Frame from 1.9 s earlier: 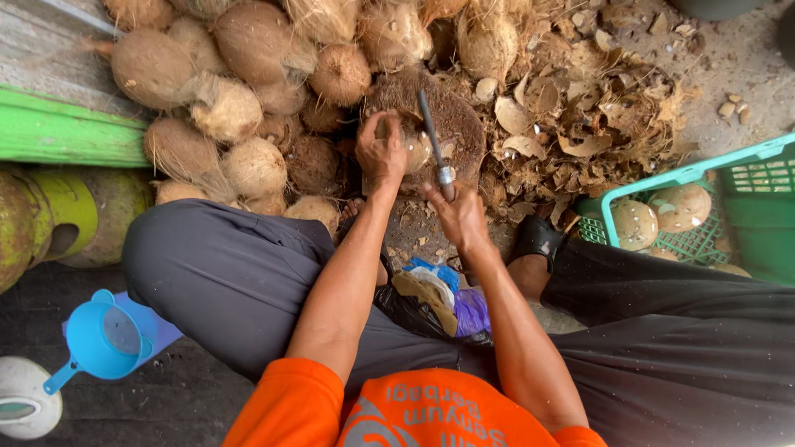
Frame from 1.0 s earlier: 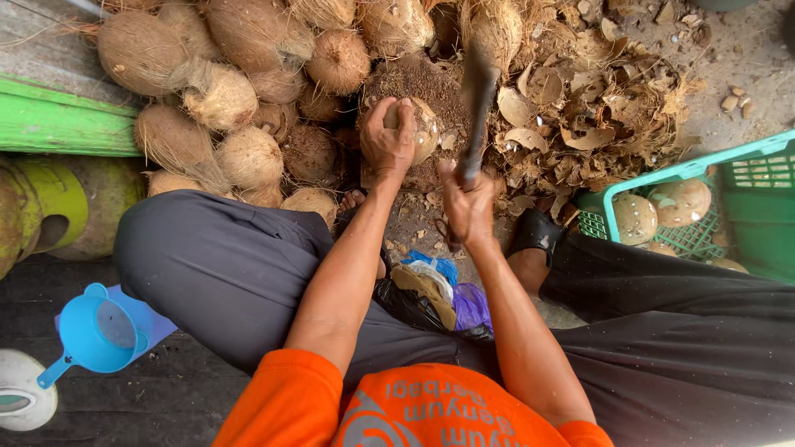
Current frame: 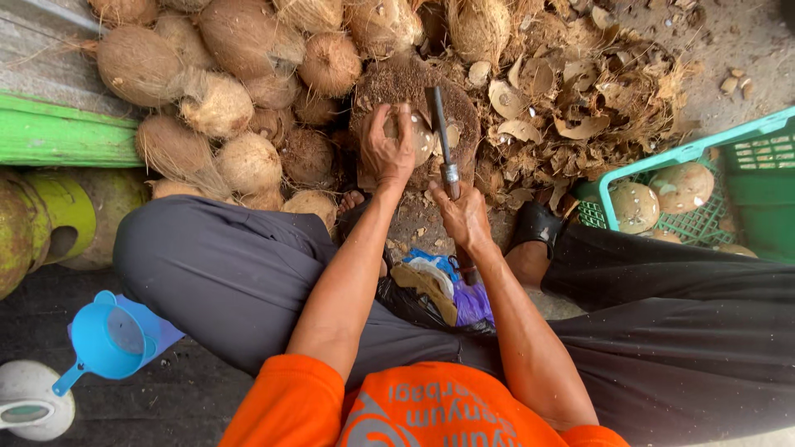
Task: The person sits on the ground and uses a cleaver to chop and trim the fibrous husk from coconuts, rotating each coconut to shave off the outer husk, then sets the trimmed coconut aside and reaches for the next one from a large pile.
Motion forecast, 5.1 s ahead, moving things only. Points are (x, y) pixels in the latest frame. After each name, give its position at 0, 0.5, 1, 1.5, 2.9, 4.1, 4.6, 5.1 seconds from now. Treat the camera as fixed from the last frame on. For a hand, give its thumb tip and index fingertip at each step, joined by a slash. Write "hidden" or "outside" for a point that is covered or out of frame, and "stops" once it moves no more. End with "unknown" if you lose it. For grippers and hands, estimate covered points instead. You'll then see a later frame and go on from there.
cleaver with wooden handle: (447, 159) (449, 159) (451, 157) (493, 137) (455, 151) (448, 153) (435, 178) (422, 204)
smooth peeled coconut: (411, 137) (414, 139) (413, 135) (410, 139) (421, 131) (678, 187) (700, 241) (700, 241)
left hand: (406, 106)/(393, 103) (411, 112)/(397, 105) (411, 112)/(400, 101) (426, 134)/(401, 115) (414, 89)/(412, 115) (704, 206)/(673, 142) (527, 49)/(530, 49) (522, 76)/(531, 55)
right hand: (433, 183)/(447, 205) (436, 186)/(451, 210) (438, 184)/(448, 207) (471, 161)/(478, 181) (446, 172)/(453, 173) (430, 173)/(437, 191) (419, 194)/(426, 212) (407, 211)/(405, 213)

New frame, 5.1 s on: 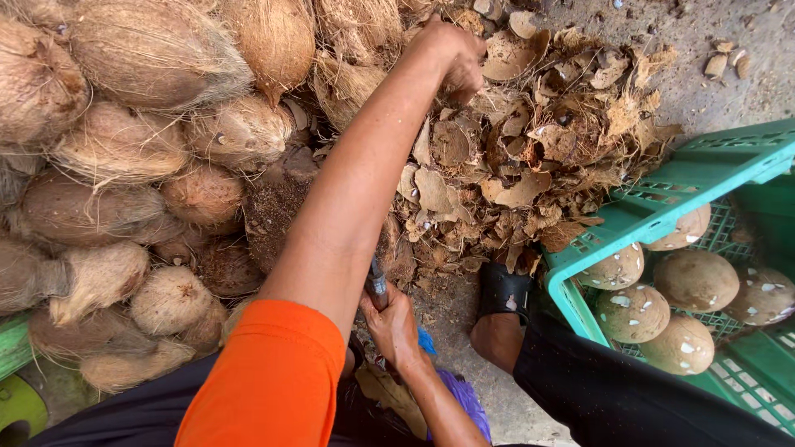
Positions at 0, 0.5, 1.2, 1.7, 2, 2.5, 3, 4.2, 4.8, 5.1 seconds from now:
cleaver with wooden handle: (375, 276) (373, 272) (370, 256) (402, 251) (444, 245) (502, 169) (502, 189) (501, 181) (403, 277) (380, 285)
hairy brown coconut: hidden hidden (462, 11) (281, 150) (291, 164) (290, 166) (291, 164) (265, 174) (340, 175) (340, 180)
left hand: (456, 93)/(464, 59) (455, 129)/(468, 56) (506, 39)/outside (312, 168)/(239, 135) (321, 177)/(243, 148) (319, 176)/(248, 150) (319, 168)/(246, 145) (298, 181)/(232, 169) (313, 152)/(321, 165) (317, 157)/(322, 168)
right hand: (359, 291)/(359, 291) (352, 289)/(359, 299) (349, 271)/(366, 281) (399, 237)/(397, 255) (439, 250)/(450, 269) (488, 166)/(494, 191) (524, 202)/(556, 220) (485, 172)/(488, 194) (410, 243)/(421, 244) (386, 247)/(391, 260)

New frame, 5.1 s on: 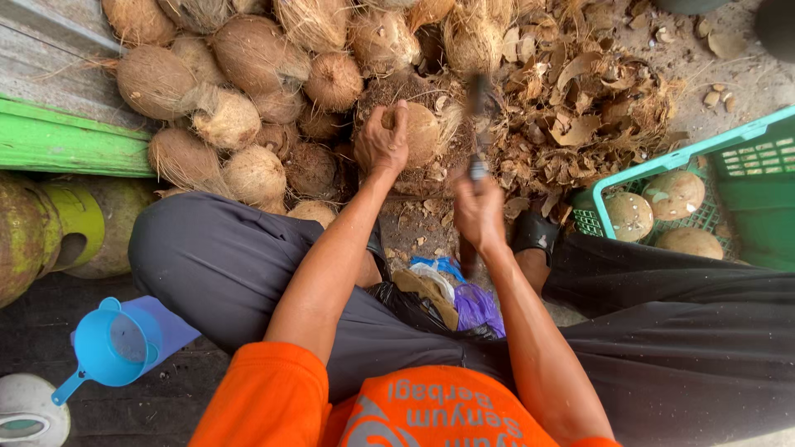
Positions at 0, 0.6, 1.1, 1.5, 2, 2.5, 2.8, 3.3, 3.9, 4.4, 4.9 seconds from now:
cleaver with wooden handle: (478, 151) (458, 156) (466, 132) (437, 96) (444, 141) (444, 141) (444, 141) (444, 141) (473, 111) (493, 148) (466, 158)
hairy brown coconut: (410, 134) (405, 133) (385, 134) (388, 132) (395, 126) (381, 120) (383, 119) (392, 130) (400, 128) (416, 133) (412, 138)
tuft of husk fibre: hidden hidden hidden hidden (422, 140) (399, 197) (430, 286) hidden hidden hidden hidden
left hand: (403, 105)/(395, 124) (399, 106)/(385, 112) (375, 113)/(366, 99) (389, 116)/(382, 98) (416, 120)/(396, 101) (379, 79)/(376, 101) (393, 90)/(359, 82) (390, 93)/(352, 98) (385, 99)/(366, 109) (408, 96)/(394, 107) (405, 103)/(396, 114)
right hand: (457, 168)/(455, 184) (438, 181)/(449, 199) (461, 167)/(473, 165) (425, 156)/(408, 105) (420, 149)/(438, 145) (406, 213)/(420, 222) (445, 286)/(452, 273) unknown

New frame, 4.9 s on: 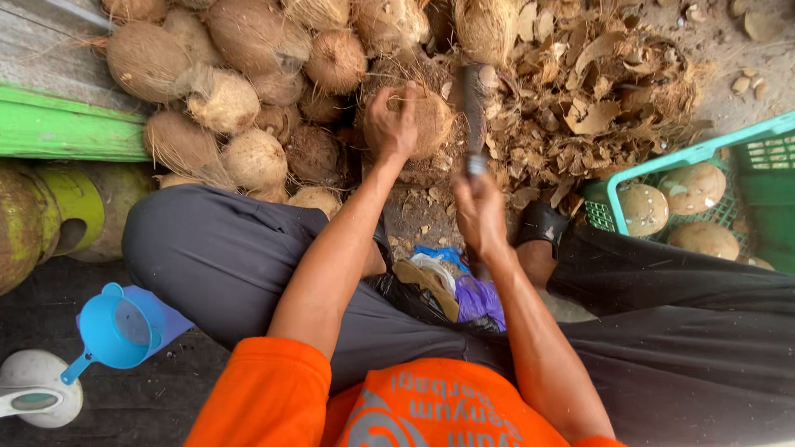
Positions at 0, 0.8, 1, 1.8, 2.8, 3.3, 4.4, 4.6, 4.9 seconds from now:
cleaver with wooden handle: (475, 149) (456, 150) (494, 133) (511, 137) (466, 155) (466, 154) (460, 153) (459, 150) (499, 126)
hairy brown coconut: (419, 122) (416, 123) (419, 123) (417, 125) (416, 126) (417, 127) (407, 123) (397, 117) (415, 124)
left hand: (412, 84)/(402, 95) (416, 89)/(401, 97) (418, 91)/(406, 101) (417, 91)/(405, 101) (416, 93)/(404, 100) (421, 95)/(403, 98) (411, 88)/(383, 95) (384, 74)/(377, 98) (410, 83)/(400, 105)
right hand: (467, 168)/(470, 180) (459, 173)/(461, 183) (461, 170)/(464, 186) (467, 168)/(473, 190) (445, 175)/(452, 190) (446, 176)/(455, 200) (449, 181)/(462, 187) (449, 179)/(464, 187) (469, 168)/(476, 174)

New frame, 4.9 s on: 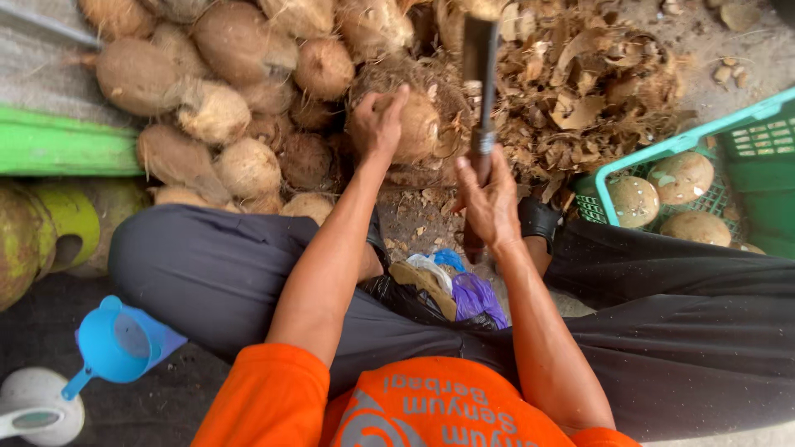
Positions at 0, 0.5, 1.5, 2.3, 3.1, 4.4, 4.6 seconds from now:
cleaver with wooden handle: (484, 124) (528, 128) (460, 150) (460, 151) (453, 149) (531, 116) (451, 147)
left hand: (398, 87)/(390, 109) (395, 79)/(394, 103) (390, 91)/(386, 110) (398, 83)/(399, 103) (398, 80)/(397, 105) (399, 87)/(403, 101) (401, 86)/(402, 97)
right hand: (460, 167)/(467, 173) (470, 163)/(472, 177) (442, 180)/(454, 199) (448, 175)/(455, 195) (437, 177)/(452, 199) (472, 160)/(476, 183) (442, 170)/(452, 192)

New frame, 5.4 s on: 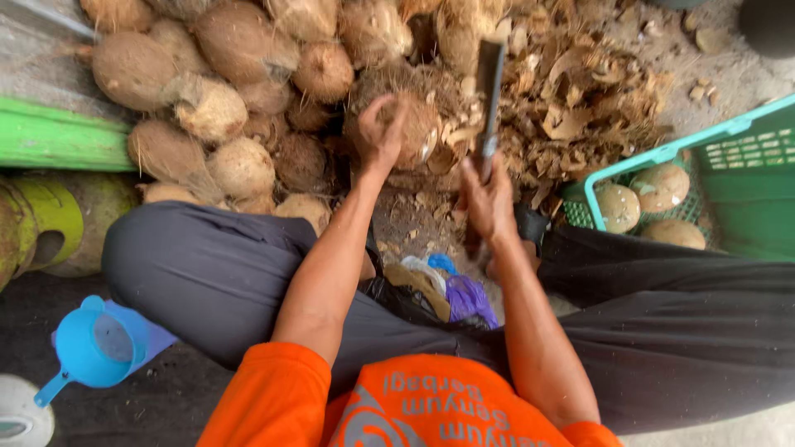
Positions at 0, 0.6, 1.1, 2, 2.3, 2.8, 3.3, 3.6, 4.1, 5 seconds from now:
cleaver with wooden handle: (489, 129) (504, 123) (481, 139) (460, 145) (493, 138) (452, 147) (484, 129) (459, 146) (494, 135) (455, 154)
right hand: (464, 163)/(471, 170) (464, 163)/(466, 183) (448, 174)/(454, 190) (450, 174)/(460, 182) (460, 163)/(464, 183) (443, 173)/(450, 193) (455, 162)/(466, 183) (442, 175)/(453, 196) (455, 165)/(464, 188) (447, 177)/(454, 188)

